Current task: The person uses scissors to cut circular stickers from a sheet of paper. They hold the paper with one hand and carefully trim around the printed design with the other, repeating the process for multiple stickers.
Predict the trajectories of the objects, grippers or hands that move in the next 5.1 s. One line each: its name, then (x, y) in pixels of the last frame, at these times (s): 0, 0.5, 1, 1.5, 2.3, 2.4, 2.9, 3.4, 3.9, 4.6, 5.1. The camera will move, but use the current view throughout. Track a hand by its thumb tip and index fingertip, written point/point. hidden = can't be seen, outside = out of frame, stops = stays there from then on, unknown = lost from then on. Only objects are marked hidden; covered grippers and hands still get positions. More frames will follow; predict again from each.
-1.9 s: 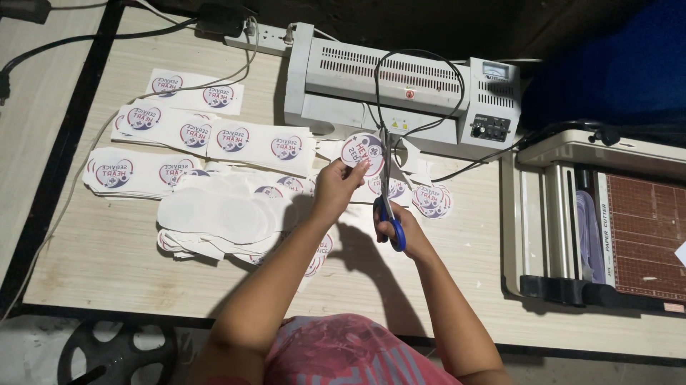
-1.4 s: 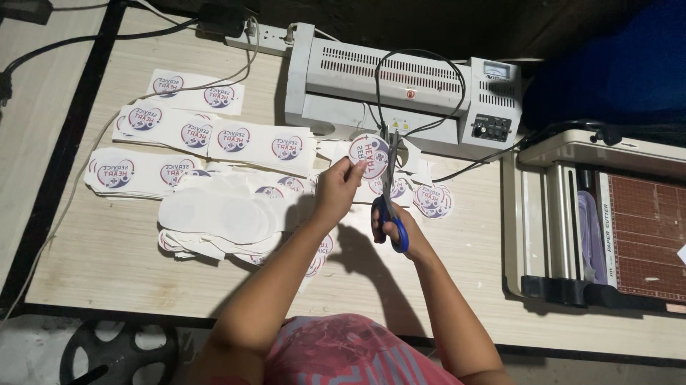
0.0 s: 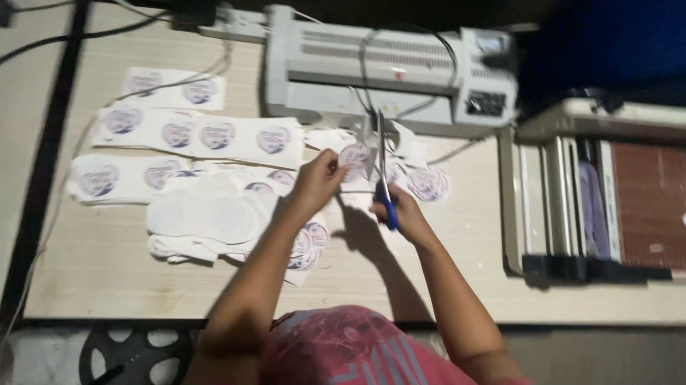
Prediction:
blue-handled scissors: (384, 184) (456, 164) (454, 161) (411, 161) (393, 155) (396, 153) (419, 147) (418, 138) (364, 152) (356, 145) (357, 142)
round logo sticker: (353, 161) (426, 177) stops
white paper strip with printed logos: (364, 179) (364, 179) (364, 179) (364, 179) (343, 167) (344, 161) (354, 150) (349, 138) (371, 136) (362, 133) (351, 128)
left hand: (348, 166)/(338, 165) (422, 173)/(423, 157) (427, 195)/(431, 190) (347, 195)/(343, 172) (322, 172)/(327, 172) (319, 169)/(325, 164) (331, 166)/(332, 165) (346, 151)/(354, 155) (361, 146)/(362, 150) (352, 147)/(354, 147) (358, 148)/(360, 155)
right hand: (368, 206)/(376, 202) (439, 176)/(446, 175) (453, 179)/(458, 174) (416, 181)/(422, 165) (378, 174)/(381, 164) (379, 171)/(384, 162) (398, 161)/(406, 150) (403, 167)/(415, 148) (337, 235)/(333, 226) (208, 327)/(166, 294) (374, 175)/(378, 147)

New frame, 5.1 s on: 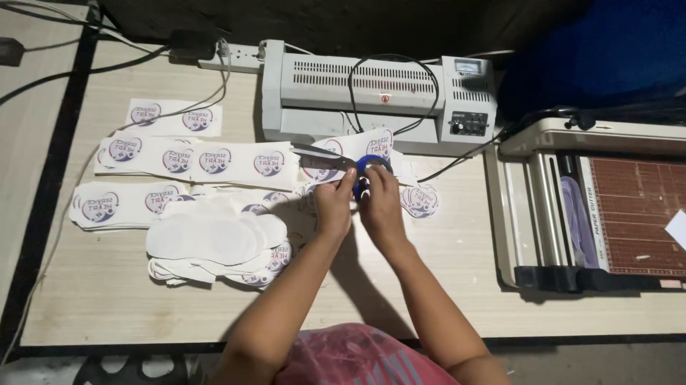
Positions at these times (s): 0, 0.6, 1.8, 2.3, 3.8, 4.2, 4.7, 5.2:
blue-handled scissors: (352, 166) (390, 202) (362, 205) (335, 208) (349, 217) (356, 219) (361, 220) (382, 193)
white paper strip with printed logos: (345, 153) (339, 137) (348, 149) (308, 154) (338, 182) (347, 182) (365, 173) (365, 173)
left hand: (352, 171)/(354, 177) (325, 155)/(336, 150) (342, 159)/(342, 149) (326, 158)/(327, 149) (340, 180)/(340, 177) (349, 184)/(347, 180) (356, 187)/(356, 184) (348, 177)/(350, 170)
right hand: (368, 195)/(371, 169) (382, 224)/(382, 207) (366, 246)/(347, 212) (325, 240)/(325, 224) (341, 228)/(340, 233) (346, 230)/(347, 236) (351, 231)/(352, 237) (356, 207)/(360, 199)

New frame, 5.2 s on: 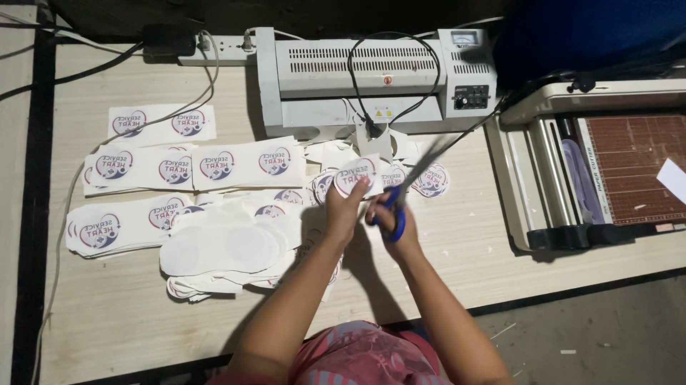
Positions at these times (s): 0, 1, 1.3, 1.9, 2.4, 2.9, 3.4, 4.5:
blue-handled scissors: (402, 192) (384, 213) (384, 210) (385, 209) (390, 208) (389, 208) (394, 204) (404, 180)
round logo sticker: (355, 179) (359, 167) (361, 166) (359, 164) (366, 172) (358, 171) (361, 170) (366, 179)
left hand: (364, 179)/(363, 171) (355, 168)/(357, 164) (356, 168)/(357, 162) (358, 162)/(359, 153) (367, 170)/(367, 171) (358, 166)/(356, 169) (362, 167)/(360, 166) (368, 175)/(368, 161)
right hand: (379, 210)/(378, 200) (387, 256)/(364, 225) (383, 253)/(364, 226) (375, 244)/(373, 232) (388, 244)/(377, 227) (379, 244)/(382, 234) (387, 239)/(386, 228) (385, 213)/(383, 202)

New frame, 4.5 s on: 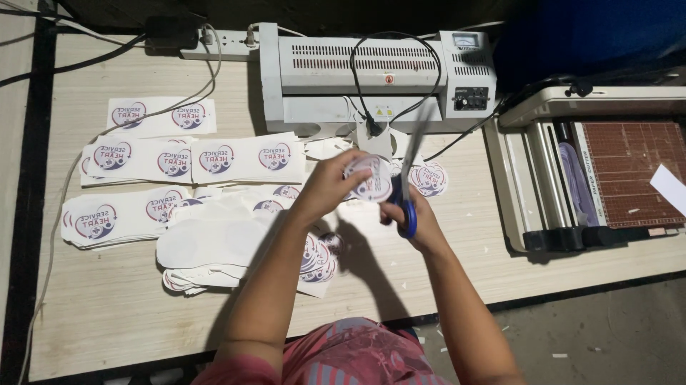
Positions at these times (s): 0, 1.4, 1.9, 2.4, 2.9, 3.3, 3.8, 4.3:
blue-handled scissors: (406, 180) (384, 203) (385, 203) (385, 201) stops
round logo sticker: (369, 178) (357, 151) (355, 151) (366, 158) (371, 161) (368, 164) (361, 159) (361, 161)
left hand: (371, 173)/(371, 160) (351, 154)/(357, 150) (350, 151)/(351, 154) (361, 158)/(362, 163) (367, 162)/(365, 171) (364, 163)/(363, 166) (355, 158)/(355, 161) (354, 160)/(350, 145)
right hand: (386, 212)/(384, 201) (385, 241)/(370, 222) (381, 244)/(377, 226) (389, 239)/(374, 225) (398, 231)/(370, 222) (396, 231)/(374, 221) (388, 235)/(379, 224) (388, 237)/(376, 222)

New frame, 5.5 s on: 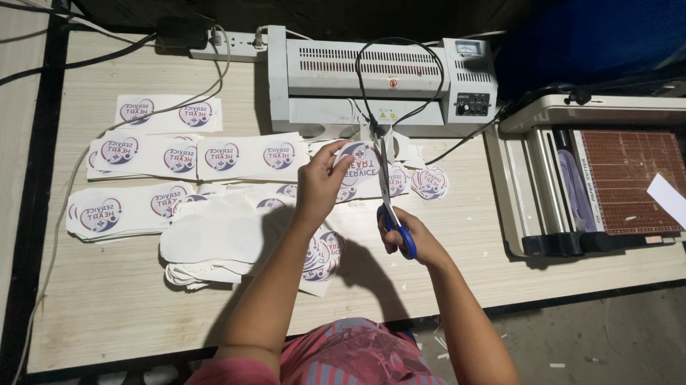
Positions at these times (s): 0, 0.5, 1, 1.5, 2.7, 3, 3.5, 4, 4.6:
left hand: (352, 159)/(348, 142) (354, 162)/(353, 146) (350, 157)/(346, 144) (352, 159)/(350, 148) (365, 169)/(359, 175) (366, 170)/(364, 173) (358, 166)/(362, 168) (361, 170)/(361, 180) (349, 170)/(348, 174)
right hand: (389, 237)/(381, 226) (398, 244)/(380, 228) (387, 241)/(383, 230) (393, 243)/(383, 228) (394, 235)/(382, 224) (391, 235)/(382, 224) (386, 237)/(383, 226) (393, 237)/(388, 226) (400, 228)/(391, 226)

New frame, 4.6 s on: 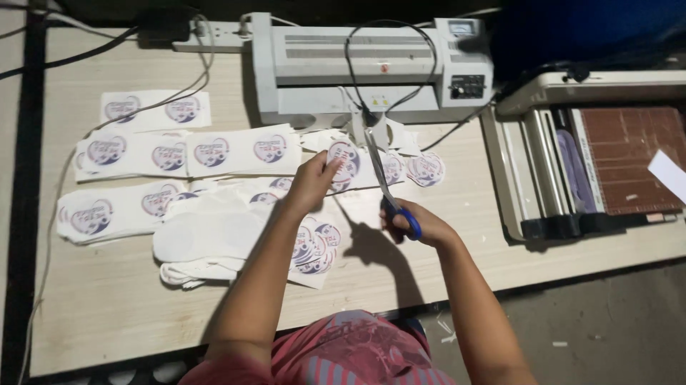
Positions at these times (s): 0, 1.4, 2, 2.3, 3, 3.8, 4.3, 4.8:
blue-handled scissors: (388, 192) (458, 150) (414, 166) (413, 161) (409, 188) (388, 195) stops
round logo sticker: (342, 163) (424, 166) stops
white paper strip with printed logos: (386, 168) (386, 168) (386, 165) (382, 172) (350, 123) (377, 131) (374, 147) (371, 154)
left hand: (341, 161)/(340, 165) (421, 183)/(425, 168) (376, 178)/(375, 174) (383, 176)/(374, 166) (333, 153)/(332, 149) (366, 165)/(366, 158) (357, 158)/(367, 164) (355, 158)/(365, 166)
right hand: (394, 220)/(386, 217) (445, 165)/(458, 158) (393, 171)/(402, 176) (397, 172)/(406, 172) (396, 216)/(392, 193) (388, 228)/(369, 209) (384, 232)/(372, 209) (384, 228)/(381, 214)

